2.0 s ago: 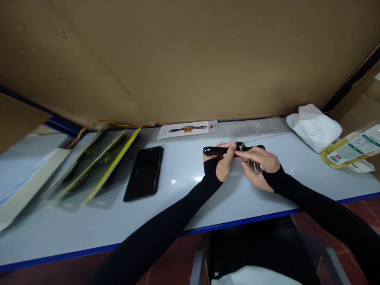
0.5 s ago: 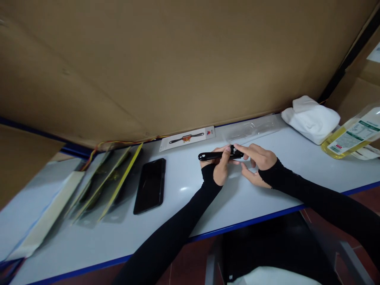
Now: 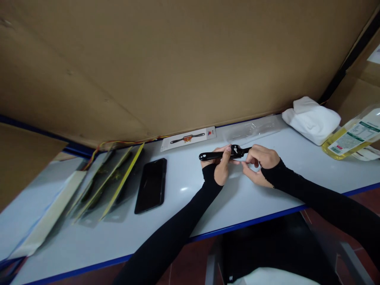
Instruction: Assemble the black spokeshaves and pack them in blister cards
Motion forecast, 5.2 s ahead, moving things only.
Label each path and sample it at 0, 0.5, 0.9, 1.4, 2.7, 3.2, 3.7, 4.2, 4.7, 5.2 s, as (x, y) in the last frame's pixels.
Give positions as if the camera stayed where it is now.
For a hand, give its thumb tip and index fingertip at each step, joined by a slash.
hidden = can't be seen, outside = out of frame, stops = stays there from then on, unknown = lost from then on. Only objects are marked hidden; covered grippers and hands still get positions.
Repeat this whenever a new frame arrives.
black spokeshave: (236, 151) (236, 151) (236, 151) (236, 151) (238, 155) (241, 156) stops
left hand: (232, 145)/(233, 147) (232, 145)/(232, 147) (232, 145)/(232, 147) (232, 145)/(232, 147) (237, 148)/(237, 149) (241, 152)/(240, 150) (240, 152)/(240, 151) stops
right hand: (244, 164)/(246, 164) (245, 162)/(247, 163) (243, 165)/(247, 167) (245, 160)/(247, 159) (246, 155)/(238, 150) (245, 155)/(249, 154) (245, 161)/(243, 161) (242, 157)/(247, 156) (241, 153)/(248, 158) (243, 154)/(248, 165)

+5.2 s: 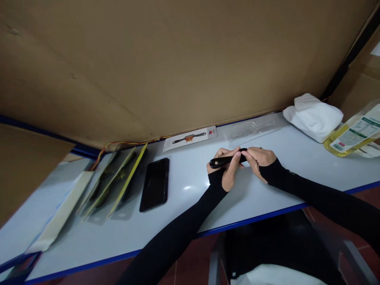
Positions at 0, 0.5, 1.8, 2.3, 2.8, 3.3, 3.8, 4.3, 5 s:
black spokeshave: (241, 156) (240, 154) (262, 132) (251, 141) (246, 140) (248, 142) (243, 144) stops
clear plastic blister shell: (251, 127) (251, 127) (245, 142) (241, 142) (242, 139) (246, 142) (244, 146) stops
left hand: (240, 153)/(240, 149) (240, 152)/(240, 148) (226, 138)/(226, 137) (223, 132)/(223, 137) (233, 139)/(228, 140) (233, 139)/(227, 140) (232, 138)/(224, 140) stops
right hand: (244, 153)/(249, 163) (242, 150)/(252, 162) (260, 139)/(260, 129) (250, 147)/(250, 137) (251, 140)/(254, 139) (257, 147)/(255, 142) (252, 143)/(255, 142) (253, 141)/(255, 142) (253, 141)/(252, 138)

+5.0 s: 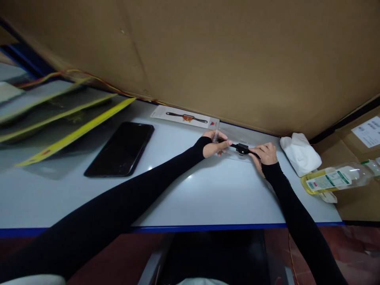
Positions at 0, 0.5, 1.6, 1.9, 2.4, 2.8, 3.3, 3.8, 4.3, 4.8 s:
black spokeshave: (242, 149) (244, 144) (236, 155) (244, 148) (240, 148) (236, 149) (235, 152) (235, 152) (235, 154) (236, 157)
clear plastic blister shell: (240, 152) (239, 151) (217, 192) (215, 183) (234, 148) (233, 146) (234, 148) (234, 149) (234, 152) (236, 157)
left hand: (236, 144)/(225, 139) (234, 136)/(224, 133) (237, 135)/(235, 153) (234, 132)/(235, 146) (223, 124)/(217, 123) (232, 138)/(222, 130) (240, 146)/(228, 132) (239, 147)/(227, 133) (240, 148)/(227, 135) (242, 150)/(233, 136)
right hand: (250, 153)/(249, 150) (258, 147)/(255, 147) (247, 157)/(245, 154) (252, 152)/(252, 149) (249, 156)/(247, 155) (242, 158)/(240, 160) (243, 160)/(238, 157) (242, 162)/(239, 161) (239, 164)/(238, 163) (238, 165)/(241, 157)

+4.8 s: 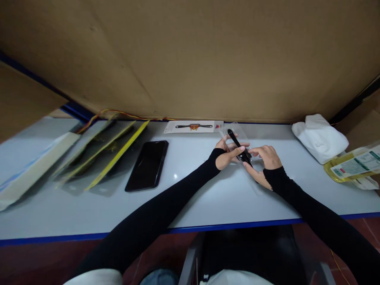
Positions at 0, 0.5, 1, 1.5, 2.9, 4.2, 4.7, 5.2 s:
black spokeshave: (243, 154) (245, 153) (243, 155) (248, 152) (245, 156) (267, 136) (270, 135) (266, 141)
left hand: (247, 147)/(238, 133) (243, 147)/(239, 131) (245, 146)/(239, 133) (245, 146)/(240, 133) (246, 152)/(240, 136) (234, 141)/(237, 136) (237, 141)/(236, 135) (248, 157)/(235, 146)
right hand: (247, 162)/(249, 154) (246, 161)/(250, 157) (246, 164)/(251, 162) (251, 157)/(255, 158) (246, 167)/(248, 160) (271, 136)/(270, 145) (274, 137)/(278, 143) (271, 136)/(268, 149)

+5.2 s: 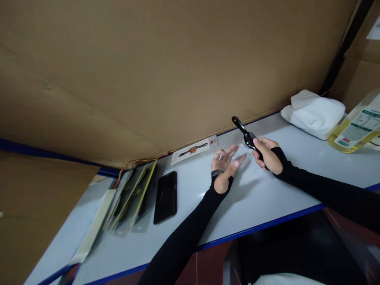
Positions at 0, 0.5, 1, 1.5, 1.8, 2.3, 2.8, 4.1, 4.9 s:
black spokeshave: (250, 140) (251, 141) (242, 151) (240, 157) (242, 162) (229, 158) hidden (211, 155) (224, 185)
clear plastic blister shell: (237, 159) (253, 174) (240, 159) (239, 162) (242, 165) (232, 161) hidden (211, 159) (220, 192)
yellow and white backing card: (194, 150) (194, 150) (194, 150) (194, 150) (194, 150) (194, 150) hidden (254, 148) (272, 139)
left hand: (237, 162)/(225, 155) (246, 165)/(243, 156) (243, 162)/(237, 149) (239, 156)/(236, 153) (239, 156)/(234, 154) (224, 149)/(223, 148) unknown
right hand: (250, 135)/(257, 146) (251, 136)/(255, 146) (244, 151)/(246, 155) (247, 157)/(241, 153) (249, 158)/(247, 154) (247, 145)/(248, 149) unknown

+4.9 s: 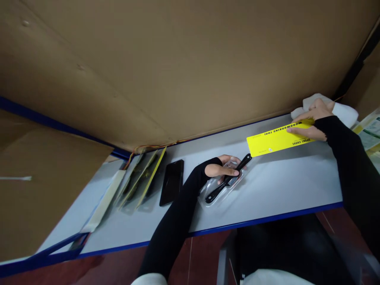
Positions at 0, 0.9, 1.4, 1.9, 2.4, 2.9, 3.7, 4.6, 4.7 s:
black spokeshave: (230, 177) (231, 191) (231, 191) (229, 193) (235, 191) (215, 208) hidden hidden hidden
clear plastic blister shell: (225, 183) (224, 195) (224, 195) (224, 197) (228, 196) (211, 211) hidden hidden hidden
yellow and white backing card: (280, 139) (284, 154) (286, 152) (288, 150) (273, 160) (246, 181) (244, 149) (248, 156) (248, 156)
left hand: (242, 173)/(242, 167) (237, 193)/(250, 181) (236, 192)/(250, 180) (234, 193)/(250, 182) (239, 193)/(251, 179) (246, 174)/(256, 180) (239, 146)/(237, 143) (244, 146)/(244, 147) (245, 147)/(244, 148)
right hand: (287, 120)/(294, 123) (284, 137)/(291, 132) unknown

